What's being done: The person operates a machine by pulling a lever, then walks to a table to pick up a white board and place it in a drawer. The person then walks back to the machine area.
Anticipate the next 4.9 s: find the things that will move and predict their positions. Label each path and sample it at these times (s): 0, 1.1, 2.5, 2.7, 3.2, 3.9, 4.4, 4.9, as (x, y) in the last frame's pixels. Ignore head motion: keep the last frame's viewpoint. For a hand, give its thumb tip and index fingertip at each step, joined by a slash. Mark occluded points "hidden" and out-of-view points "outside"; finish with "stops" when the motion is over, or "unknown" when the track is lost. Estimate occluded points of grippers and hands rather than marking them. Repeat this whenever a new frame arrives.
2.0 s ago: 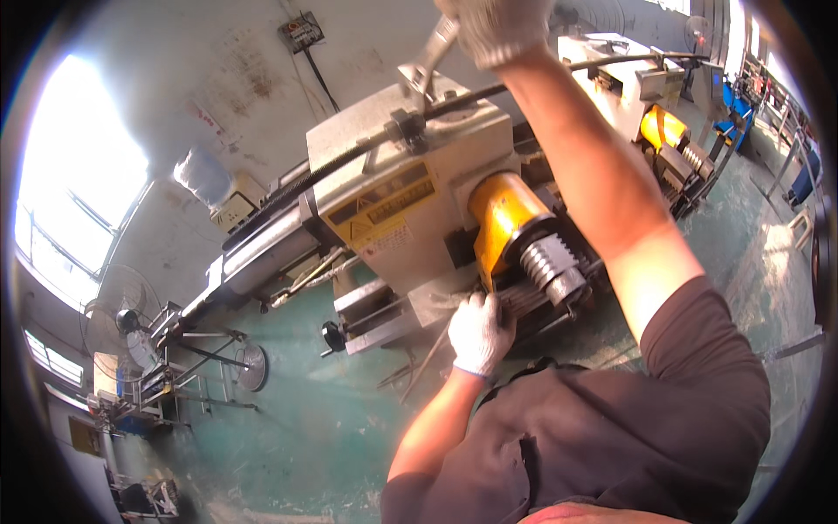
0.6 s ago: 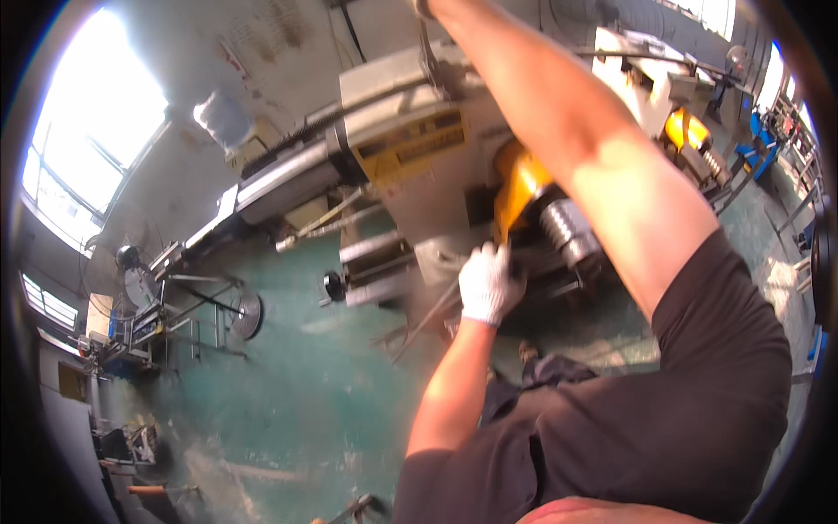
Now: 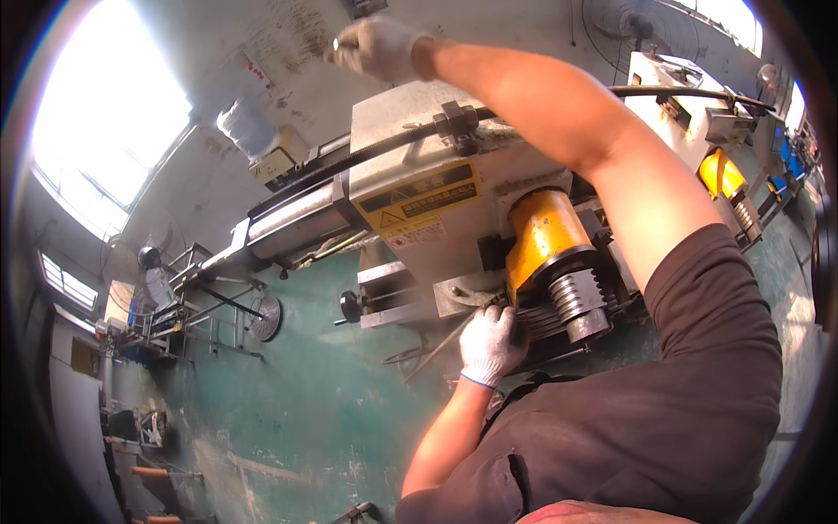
tape measure: hidden (602, 385) (769, 254) (767, 252) (767, 257) (762, 263) stops
left hand: (524, 328)/(512, 315) (577, 386)/(580, 368) (569, 363)/(566, 359) (565, 359)/(562, 355) (566, 349)/(547, 345) (538, 343)/(519, 343) (544, 342)/(525, 342) (545, 345)/(522, 340)
right hand: (330, 57)/(343, 58) (602, 397)/(598, 382) (752, 236)/(749, 231) (749, 235)/(748, 230) (753, 232)/(750, 228) (756, 227)/(754, 224) stops

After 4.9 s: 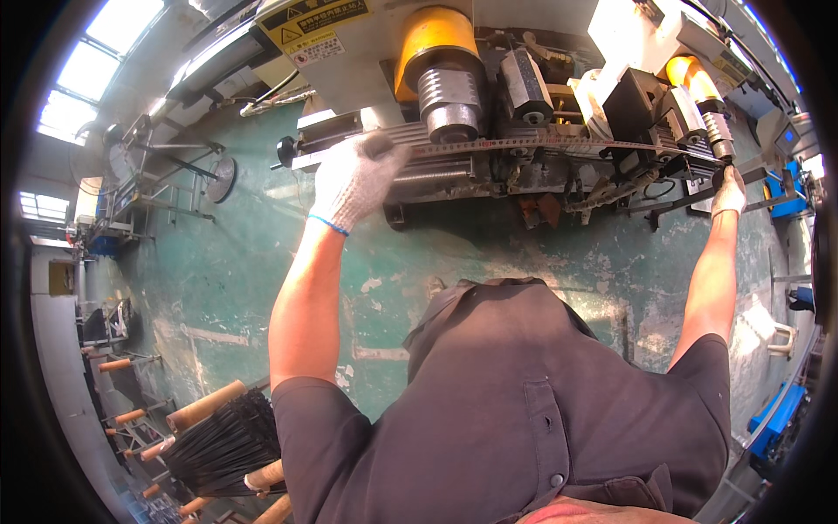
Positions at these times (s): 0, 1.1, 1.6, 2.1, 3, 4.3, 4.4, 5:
tape measure: (721, 176) (529, 218) (430, 231) (386, 211) hidden hidden hidden hidden
left hand: (409, 150)/(393, 150) (463, 229)/(449, 229) (417, 223)/(420, 225) (361, 191)/(367, 178) (343, 240)/(344, 238) (450, 268)/(447, 268) (465, 274)/(463, 274) (559, 365)/(559, 361)
right hand: (729, 164)/(728, 162) (534, 213)/(533, 197) (430, 265)/(410, 233) (396, 222)/(385, 193) outside (522, 424)/(518, 429) (534, 412)/(531, 417) (547, 463)/(543, 462)

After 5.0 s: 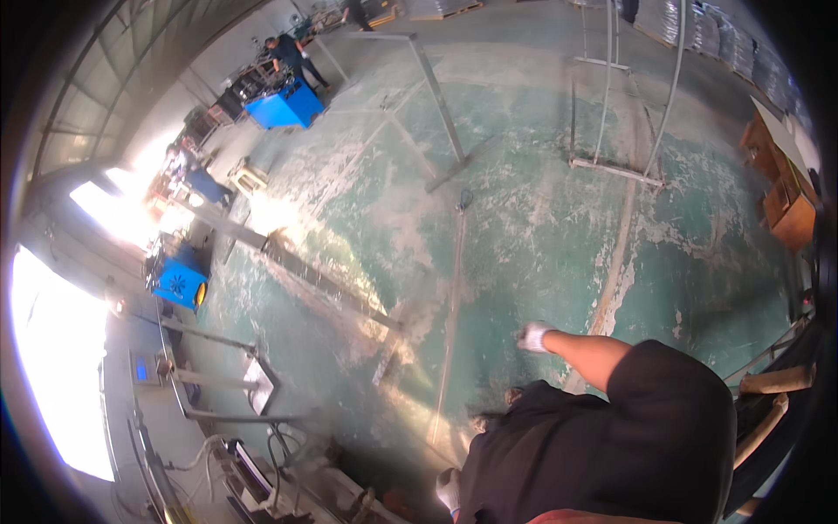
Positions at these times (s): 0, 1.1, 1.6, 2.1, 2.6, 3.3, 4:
left hand: (457, 470)/(455, 469) (479, 280)/(475, 283) (515, 243)/(513, 242) (555, 184)/(553, 185) (599, 181)/(594, 184) (705, 157)/(703, 161) (743, 130)/(742, 134)
right hand: (522, 346)/(527, 342) (597, 354)/(597, 355) (636, 240)/(638, 246) (637, 297)/(633, 310) (651, 270)/(645, 285) (721, 262)/(719, 263) (753, 229)/(752, 233)

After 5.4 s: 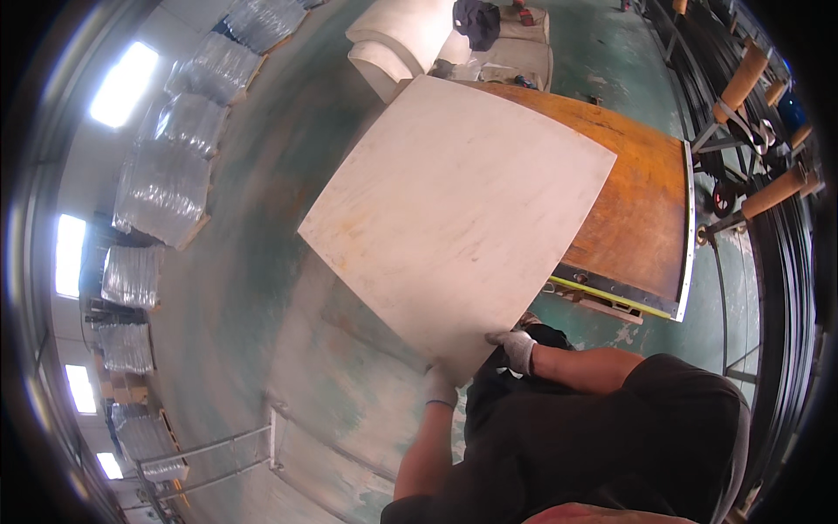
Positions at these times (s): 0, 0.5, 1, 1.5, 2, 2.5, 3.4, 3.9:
large white square tile: (456, 212) (418, 215) (398, 211) (367, 220) (305, 308) (302, 380) (322, 374) (293, 364)
left hand: (450, 360)/(448, 360) (388, 355)/(396, 353) (348, 358)/(359, 363) (322, 352)/(333, 360) (342, 424)/(346, 425) (377, 486)/(385, 485) (385, 483)/(392, 485) (346, 476)/(352, 483)
right hand: (488, 334)/(484, 334) (573, 221)/(584, 213) (549, 170)/(562, 175) (520, 160)/(549, 174) (400, 193)/(437, 185) (350, 272)/(371, 253) (362, 300)/(376, 288) (342, 288)/(344, 286)

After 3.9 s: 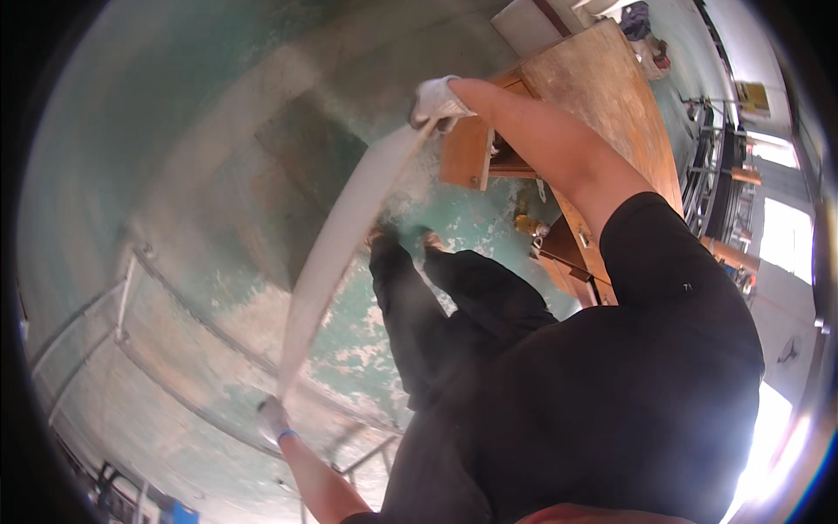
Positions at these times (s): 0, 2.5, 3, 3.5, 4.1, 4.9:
large white square tile: (335, 242) hidden hidden (295, 220) (299, 210) (291, 218)
wooden desk cabinet door: (466, 152) (466, 152) (424, 169) (445, 124) (492, 137) (496, 135)
right hand: (416, 134)/(416, 132) (434, 230)/(433, 201) (418, 179)/(407, 154) (393, 124)/(399, 102) (528, 178)/(524, 167) (509, 187)/(509, 186)

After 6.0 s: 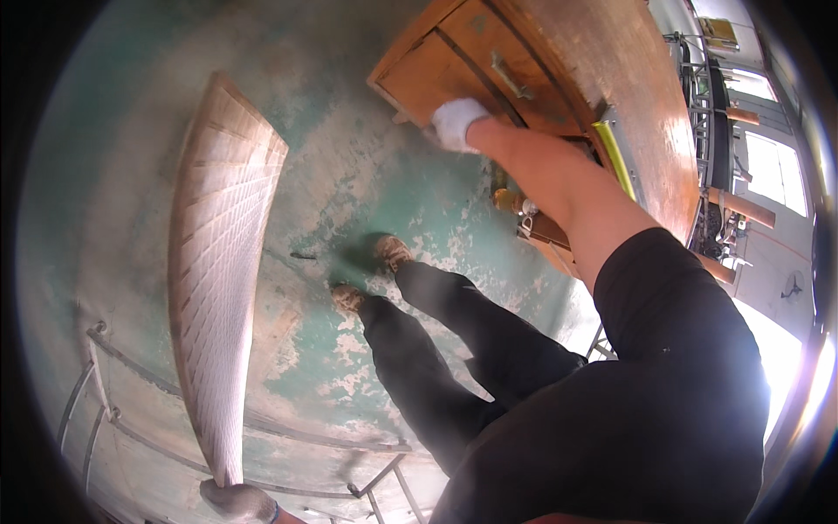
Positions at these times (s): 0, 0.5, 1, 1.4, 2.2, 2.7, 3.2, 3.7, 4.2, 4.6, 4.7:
large white square tile: (219, 262) (235, 307) (250, 325) (268, 316) (271, 207) outside outside outside outside outside outside
left hand: (205, 482)/(200, 479) (216, 471)/(227, 470) (253, 503)/(264, 500) (272, 506)/(279, 497) (279, 463)/(282, 447) (236, 242)/(248, 222) (375, 10)/(392, 8) (323, 109)/(330, 122) (329, 71)/(345, 90) (332, 95)/(339, 122) (334, 89)/(343, 127)
right hand: (440, 137)/(446, 136) (231, 375)/(261, 329) (229, 330)/(249, 348) (259, 344)/(276, 355) (266, 193)/(275, 198) outside outside outside outside outside outside

